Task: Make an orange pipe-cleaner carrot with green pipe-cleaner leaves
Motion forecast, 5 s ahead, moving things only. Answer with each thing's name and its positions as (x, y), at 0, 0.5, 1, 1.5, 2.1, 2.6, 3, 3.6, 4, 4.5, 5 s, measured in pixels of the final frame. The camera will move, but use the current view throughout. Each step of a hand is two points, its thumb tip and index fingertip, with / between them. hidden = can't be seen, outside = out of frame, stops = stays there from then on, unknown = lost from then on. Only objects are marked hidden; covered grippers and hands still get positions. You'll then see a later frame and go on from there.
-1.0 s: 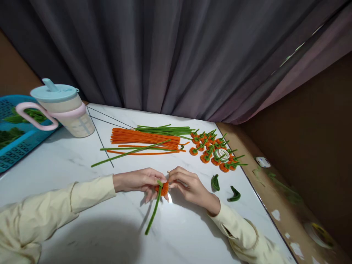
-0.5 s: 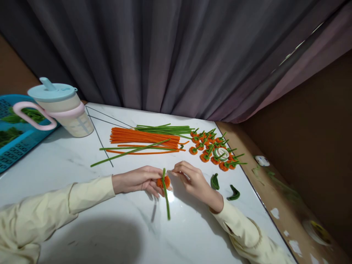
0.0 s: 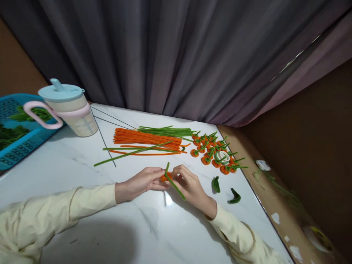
orange pipe-cleaner carrot with green stem: (167, 177) (167, 172) (167, 173) (166, 169) (164, 166) (164, 172) (164, 176) stops
thin wooden stick: hidden (206, 195) hidden hidden (189, 201) (190, 204) (189, 206) (190, 208) (186, 211) stops
left hand: (168, 171)/(171, 177) (167, 168)/(169, 170) (167, 170)/(168, 169) (164, 167)/(168, 166) (164, 169)/(167, 162) (164, 178)/(169, 169) (163, 181)/(172, 173) (162, 182)/(169, 176) (163, 181)/(169, 176) stops
right hand: (172, 179)/(173, 181) (169, 177)/(170, 180) (172, 178)/(168, 180) (186, 179)/(179, 175) (178, 184)/(172, 173) (172, 181)/(167, 174) (171, 182)/(165, 172) (172, 186)/(166, 170) (168, 185)/(165, 171) (166, 184)/(164, 193) (166, 184)/(162, 175)

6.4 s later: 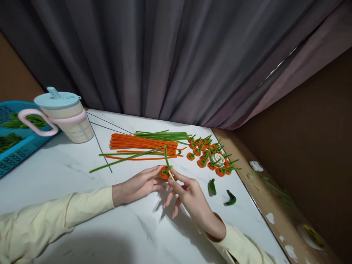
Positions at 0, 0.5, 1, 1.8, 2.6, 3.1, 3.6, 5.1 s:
orange pipe-cleaner carrot with green stem: (165, 173) (161, 177) (163, 178) (160, 171) (163, 182) (164, 185) (164, 187) (163, 191)
thin wooden stick: (184, 199) (176, 191) (180, 186) (186, 180) (195, 187) stops
left hand: (163, 167)/(170, 171) (164, 168)/(166, 176) (165, 174)/(165, 180) (160, 168)/(167, 171) (162, 180)/(163, 185) (163, 184)/(166, 185) (166, 184)/(166, 180) (164, 187)/(163, 183)
right hand: (166, 178)/(163, 168) (168, 184)/(160, 186) (172, 186)/(164, 191) (180, 179)/(174, 169) (176, 181)/(164, 180) (177, 181)/(164, 176) (176, 186)/(172, 190) (173, 194)/(172, 196)

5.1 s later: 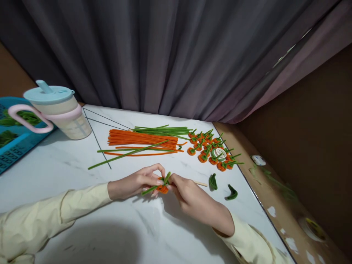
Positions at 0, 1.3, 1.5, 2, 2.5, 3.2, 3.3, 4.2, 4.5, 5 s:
orange pipe-cleaner carrot with green stem: (163, 188) (164, 186) (164, 185) (167, 182) (167, 185) (168, 191) (167, 186) (167, 178) (165, 177) (165, 172)
left hand: (163, 183)/(163, 179) (166, 187)/(168, 185) (166, 185)/(166, 182) (166, 170)/(162, 175) (164, 180)/(161, 186) (174, 182)/(165, 189) (172, 174)/(164, 181) (168, 171)/(171, 173) (169, 177)/(170, 175) (167, 171)/(169, 169)
right hand: (173, 190)/(172, 193) (171, 178)/(176, 189) (172, 182)/(174, 190) (175, 181)/(175, 188) (173, 181)/(172, 188) (177, 188)/(173, 192) (177, 184)/(173, 188) (171, 170)/(173, 176) (169, 171)/(172, 178) (170, 170)/(170, 172)

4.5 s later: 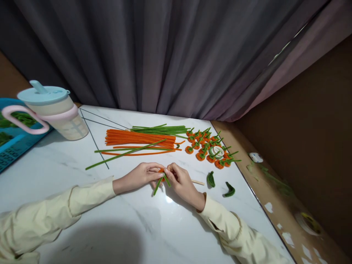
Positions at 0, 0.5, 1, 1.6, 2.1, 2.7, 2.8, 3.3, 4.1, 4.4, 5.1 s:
orange pipe-cleaner carrot with green stem: (162, 175) (162, 170) (162, 167) (161, 170) (160, 172) (160, 170) (163, 167) (163, 172) (164, 183) (165, 184) (165, 187)
left hand: (166, 175)/(168, 173) (164, 169)/(166, 168) (161, 162)/(164, 166) (160, 165)/(163, 170) (161, 166)/(162, 172) (161, 163)/(162, 170) (161, 163)/(163, 168) (159, 173)/(163, 174) (164, 183)/(164, 185) stops
right hand: (166, 170)/(169, 176) (167, 168)/(167, 171) (169, 170)/(168, 170) (171, 173)/(163, 167) (170, 176)/(161, 170) (172, 174)/(163, 166) (172, 172)/(166, 164) (172, 175)/(165, 170) (173, 183)/(165, 184) (173, 183)/(165, 182) (179, 188)/(164, 189)

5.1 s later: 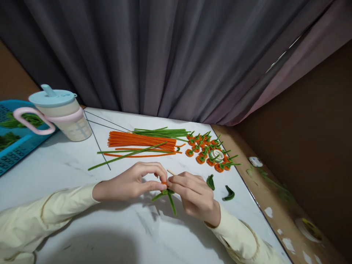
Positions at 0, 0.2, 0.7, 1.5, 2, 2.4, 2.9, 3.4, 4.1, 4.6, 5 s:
left hand: (166, 185)/(166, 188) (167, 185)/(166, 187) (168, 184)/(167, 185) (161, 185)/(169, 188) (164, 190)/(169, 186) (162, 189)/(168, 190) (166, 192)/(168, 194) (167, 186)/(166, 189) (167, 180)/(170, 176) (168, 179)/(170, 189) (168, 181)/(172, 181)
right hand: (179, 189)/(166, 189) (180, 193)/(166, 191) (181, 187)/(166, 188) (175, 185)/(170, 182) (176, 184)/(173, 187) (174, 187)/(171, 188) (175, 190)/(172, 190) (175, 183)/(173, 185) (170, 177)/(171, 179) (165, 181)/(169, 175) (172, 183)/(174, 185)

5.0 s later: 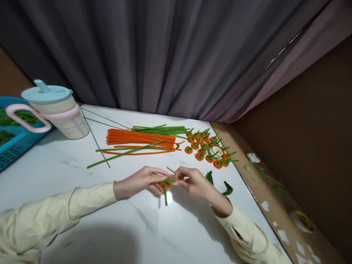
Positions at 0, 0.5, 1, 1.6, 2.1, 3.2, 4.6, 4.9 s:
orange pipe-cleaner carrot with green stem: (165, 184) (164, 190) (163, 174) (160, 160) (160, 165) (160, 170) (161, 171) (162, 168)
thin wooden stick: (178, 175) (178, 175) (179, 172) (183, 187) (179, 196) (184, 197) (174, 179) (174, 178)
left hand: (168, 178)/(172, 178) (171, 187)/(167, 191) (163, 170)/(168, 169) (158, 158)/(161, 152) (162, 168)/(162, 159) (165, 173)/(160, 170) (163, 170)/(166, 164) (163, 167)/(167, 164)
right hand: (172, 180)/(174, 181) (169, 185)/(170, 190) (182, 172)/(179, 171) (172, 180)/(166, 178) (165, 172)/(157, 172) (165, 178)/(159, 178) (171, 178)/(166, 187) (169, 174)/(166, 181)

